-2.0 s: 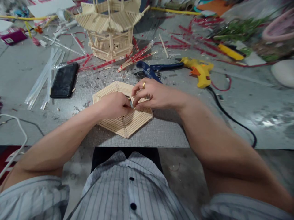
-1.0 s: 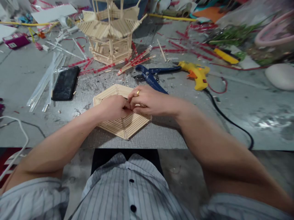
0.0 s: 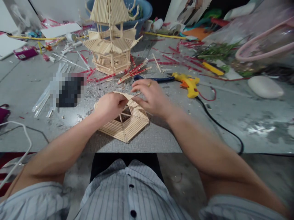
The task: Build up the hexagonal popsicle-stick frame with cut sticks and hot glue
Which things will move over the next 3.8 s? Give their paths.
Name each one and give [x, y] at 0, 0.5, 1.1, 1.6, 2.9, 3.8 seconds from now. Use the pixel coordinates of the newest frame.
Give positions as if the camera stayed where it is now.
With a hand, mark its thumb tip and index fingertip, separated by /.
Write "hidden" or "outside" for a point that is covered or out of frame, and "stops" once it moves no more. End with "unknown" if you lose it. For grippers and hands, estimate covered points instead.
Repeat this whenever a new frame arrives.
blue ratchet cutter: [143, 79] [146, 85] [146, 85] [146, 88] [147, 87] [143, 88]
long wooden stick: [134, 97] [121, 76] [123, 73] [125, 74] [133, 93] [139, 98]
left hand: [124, 101]/[124, 104] [117, 87]/[118, 91] [119, 85]/[120, 90] [119, 87]/[120, 91] [121, 99]/[121, 103] [127, 103]/[127, 106]
right hand: [133, 96]/[131, 94] [148, 84]/[152, 80] [145, 93]/[150, 94] [140, 96]/[149, 88] [145, 95]/[151, 91] [140, 100]/[149, 88]

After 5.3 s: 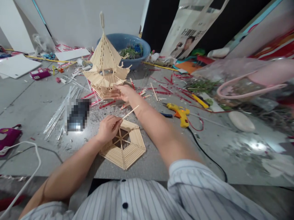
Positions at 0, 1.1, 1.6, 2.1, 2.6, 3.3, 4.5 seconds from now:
long wooden stick: [129, 114] [119, 108] [124, 108] [125, 111] stops
short wooden stick: hidden hidden hidden [137, 127] [137, 130] [135, 136] [133, 135]
left hand: [121, 121]/[123, 122] [113, 115]/[114, 116] [116, 112]/[116, 113] [128, 119]/[129, 119] [129, 129]/[130, 132] [130, 138]/[130, 142] [120, 132]/[120, 128]
right hand: [112, 85]/[113, 88] [131, 89]/[131, 88] [143, 97]/[141, 96] [140, 129]/[137, 130] [139, 130]/[138, 129] [138, 139]/[135, 134] [138, 136]/[138, 136]

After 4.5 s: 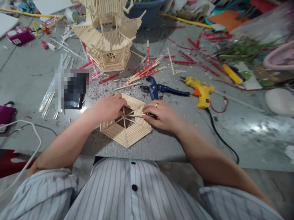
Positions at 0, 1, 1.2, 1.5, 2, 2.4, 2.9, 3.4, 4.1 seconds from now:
short wooden stick: [137, 116] [136, 121] [136, 121] [137, 120] [136, 120] [136, 119] [135, 118] [134, 117] [140, 111]
left hand: [121, 111]/[121, 107] [132, 121]/[131, 124] [133, 121]/[131, 124] [132, 122]/[131, 125] [132, 122]/[130, 125] [132, 122]/[128, 125] [132, 122]/[129, 125] [132, 122]/[129, 125] [137, 113]/[136, 118]
right hand: [142, 116]/[142, 116] [140, 119]/[139, 120] [140, 120]/[137, 119] [139, 121]/[137, 119] [140, 120]/[137, 120] [140, 120]/[136, 118] [137, 122]/[134, 121] [135, 122]/[133, 122] [142, 114]/[140, 114]

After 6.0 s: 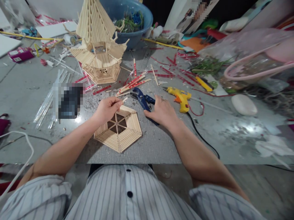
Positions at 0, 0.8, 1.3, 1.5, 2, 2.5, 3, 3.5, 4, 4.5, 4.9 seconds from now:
blue ratchet cutter: [143, 100] [152, 92] [147, 98] [141, 103] [136, 108] [136, 108] [136, 109] [137, 109] [136, 109] stops
short wooden stick: [123, 101] [122, 95] [124, 98] [126, 99] [130, 106] [130, 106] [129, 106] [129, 105] [130, 104] [126, 103] [128, 103]
left hand: [122, 103]/[121, 108] [120, 98]/[120, 102] [122, 100]/[121, 105] [123, 102]/[123, 107] [126, 107]/[124, 114] [127, 108]/[124, 113] [124, 110]/[124, 112] [127, 110]/[124, 114] [126, 109]/[125, 113] [121, 108]/[123, 110] [123, 108]/[122, 111]
right hand: [145, 111]/[154, 96] [155, 105]/[137, 102] [150, 110]/[147, 91] [144, 114]/[141, 96] [141, 117]/[137, 102] [142, 117]/[138, 104] [141, 118]/[139, 106] [141, 118]/[139, 109] [140, 118]/[141, 112] [139, 115]/[140, 105] [140, 116]/[141, 109]

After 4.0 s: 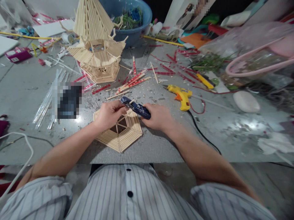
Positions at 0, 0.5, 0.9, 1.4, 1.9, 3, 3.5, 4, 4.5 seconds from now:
blue ratchet cutter: [136, 108] [133, 106] [134, 106] [133, 106] [140, 100] stops
short wooden stick: [130, 103] [126, 102] [127, 102] [126, 105] [125, 107] [125, 121] stops
left hand: [126, 108]/[125, 112] [120, 107]/[122, 110] [123, 108]/[121, 110] [124, 107]/[122, 109] [126, 109]/[126, 112] [123, 128]/[121, 130] stops
right hand: [140, 117]/[140, 111] [139, 114]/[140, 103] [140, 115]/[140, 108] [139, 113]/[142, 111] [143, 108]/[146, 97] stops

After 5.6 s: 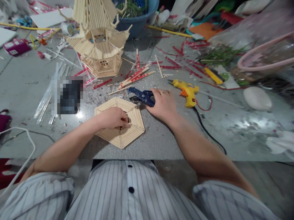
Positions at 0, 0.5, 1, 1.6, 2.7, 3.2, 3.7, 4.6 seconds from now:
blue ratchet cutter: [143, 97] [140, 103] [139, 105] [139, 105] [139, 103] [139, 101] [139, 103] [139, 104]
short wooden stick: [128, 118] [127, 106] [128, 108] [128, 108] [128, 105] [128, 104] [129, 103] [128, 105]
left hand: [128, 125]/[124, 127] [129, 107]/[127, 111] [130, 107]/[125, 113] [129, 106]/[125, 113] [126, 106]/[126, 111] [128, 105]/[125, 109] [126, 105]/[122, 109] [127, 106]/[124, 108]
right hand: [145, 104]/[149, 90] [144, 111]/[141, 95] [144, 110]/[141, 100] [144, 111]/[142, 100] [144, 111]/[144, 103] [144, 108]/[144, 100] [143, 110]/[142, 99] [143, 111]/[143, 102]

